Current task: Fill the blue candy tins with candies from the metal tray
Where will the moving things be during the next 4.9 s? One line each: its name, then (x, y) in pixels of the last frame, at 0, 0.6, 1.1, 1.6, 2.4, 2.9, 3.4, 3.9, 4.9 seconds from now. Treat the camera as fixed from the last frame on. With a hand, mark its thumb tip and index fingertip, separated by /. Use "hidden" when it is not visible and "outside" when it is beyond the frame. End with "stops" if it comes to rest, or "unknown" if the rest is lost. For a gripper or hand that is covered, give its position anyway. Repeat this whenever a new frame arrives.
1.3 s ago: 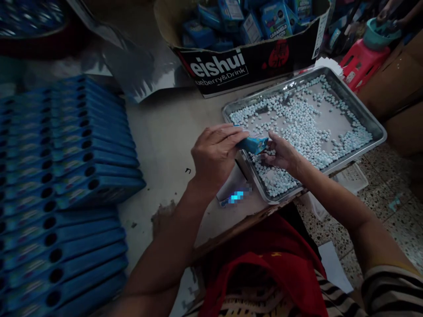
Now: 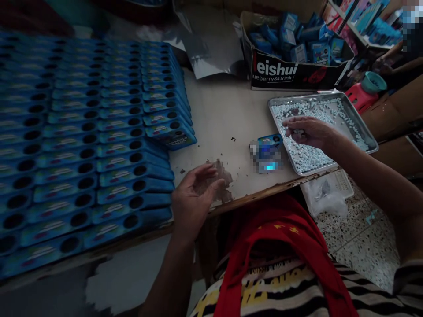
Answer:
blue candy tin: (270, 144) (270, 144) (251, 141) (179, 140) (174, 141) stops
blue candy tin: (321, 53) (321, 53) (321, 53) (321, 53) (316, 54) (310, 77) (284, 110) (290, 119) (288, 108)
left hand: (222, 178)/(211, 167) (234, 172)/(222, 155) (250, 143)/(252, 135) (185, 135)/(187, 125) (298, 64)/(298, 49) (306, 85)/(299, 49) (293, 109)/(281, 107) (294, 124)/(285, 117) (290, 107)/(279, 110)
right hand: (284, 127)/(284, 125) (275, 125)/(278, 127) (303, 137)/(304, 133) (293, 131)/(292, 126) (320, 51)/(323, 58) (305, 82)/(310, 73) (324, 120)/(323, 116) (315, 131)/(308, 122) (332, 122)/(332, 121)

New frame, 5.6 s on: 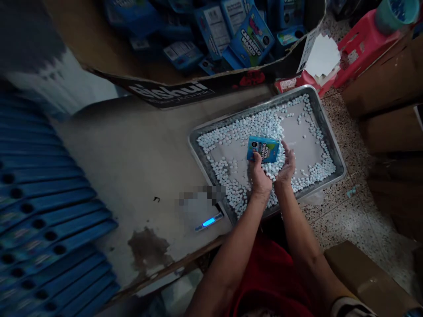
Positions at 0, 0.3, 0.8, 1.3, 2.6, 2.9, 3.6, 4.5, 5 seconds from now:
blue candy tin: (263, 150) (250, 151) (240, 158) (238, 157) (210, 159) (211, 168) (229, 175) (239, 171) (233, 172)
handful of pale blue candies: (280, 160) (284, 159) (273, 149) (265, 143) hidden (266, 156) (274, 149) (252, 159) hidden
left hand: (256, 148)/(263, 144) (255, 155)/(241, 153) (250, 162)/(241, 154) (246, 163)/(241, 152) (233, 161)/(222, 152) (232, 168)/(225, 157) (247, 175)/(244, 159) (246, 176)/(244, 160) (231, 181)/(234, 164)
right hand: (278, 150)/(265, 143) (289, 144)/(277, 145) (288, 125)/(274, 137) (292, 114)/(271, 132) (255, 143)/(258, 139) (258, 144)/(264, 151) (273, 131)/(275, 135) (259, 137)/(251, 156) (284, 157)/(276, 158)

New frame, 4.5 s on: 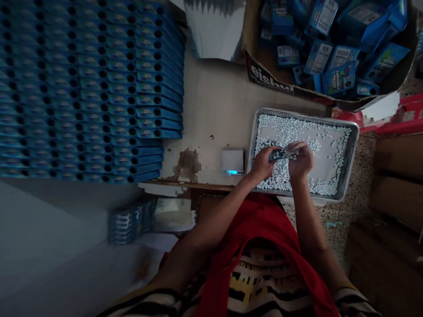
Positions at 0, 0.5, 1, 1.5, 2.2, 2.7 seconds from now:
blue candy tin: (278, 155) (273, 154) (262, 153) (267, 157) (270, 160) (247, 162)
left hand: (274, 160)/(280, 150) (263, 158)/(272, 148) (259, 157)/(263, 148) (263, 161)/(268, 152) (263, 165)/(272, 158) (244, 168)/(245, 156)
right hand: (307, 144)/(295, 151) (308, 164)/(301, 161) (274, 173)/(278, 159) (279, 160)/(278, 157) (294, 167)/(296, 170) (290, 168)/(290, 165)

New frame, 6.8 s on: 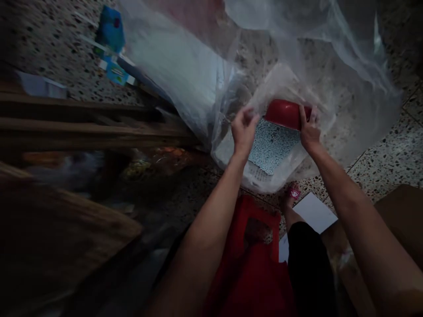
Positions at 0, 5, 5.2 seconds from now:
clear plastic candy bag: (274, 123) (266, 161) (269, 165)
left hand: (260, 108)/(254, 103) (243, 223)/(241, 224) unknown

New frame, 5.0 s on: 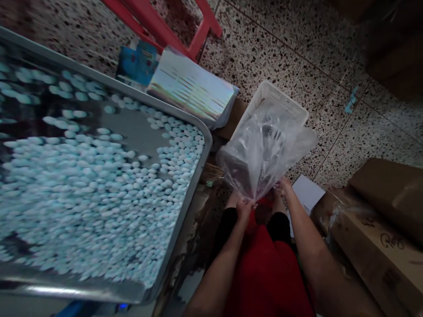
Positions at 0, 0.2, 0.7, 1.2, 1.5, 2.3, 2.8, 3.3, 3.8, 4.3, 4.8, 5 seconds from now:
clear plastic candy bag: (263, 151) (266, 153) (275, 158) (275, 158) (275, 158) hidden hidden hidden hidden hidden hidden hidden

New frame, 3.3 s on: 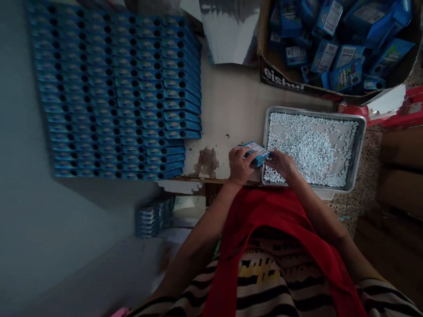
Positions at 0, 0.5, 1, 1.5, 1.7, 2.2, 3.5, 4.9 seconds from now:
blue candy tin: (256, 155) (257, 145) (217, 148) (176, 144) (182, 142) stops
blue candy tin: (347, 76) (347, 76) (347, 76) (347, 76) (347, 76) (342, 78) (288, 144) (288, 145)
left hand: (253, 159)/(256, 153) (246, 147)/(250, 140) (215, 152)/(212, 145) (184, 149)/(172, 138) (186, 144)/(179, 128) (262, 130)/(269, 127) (291, 148)/(290, 140) (282, 148)/(291, 141)
right hand: (272, 145)/(268, 151) (262, 139)/(262, 142) (248, 132)/(252, 137) (287, 146)/(290, 149) (299, 141)/(300, 141) (340, 78)/(355, 65) unknown

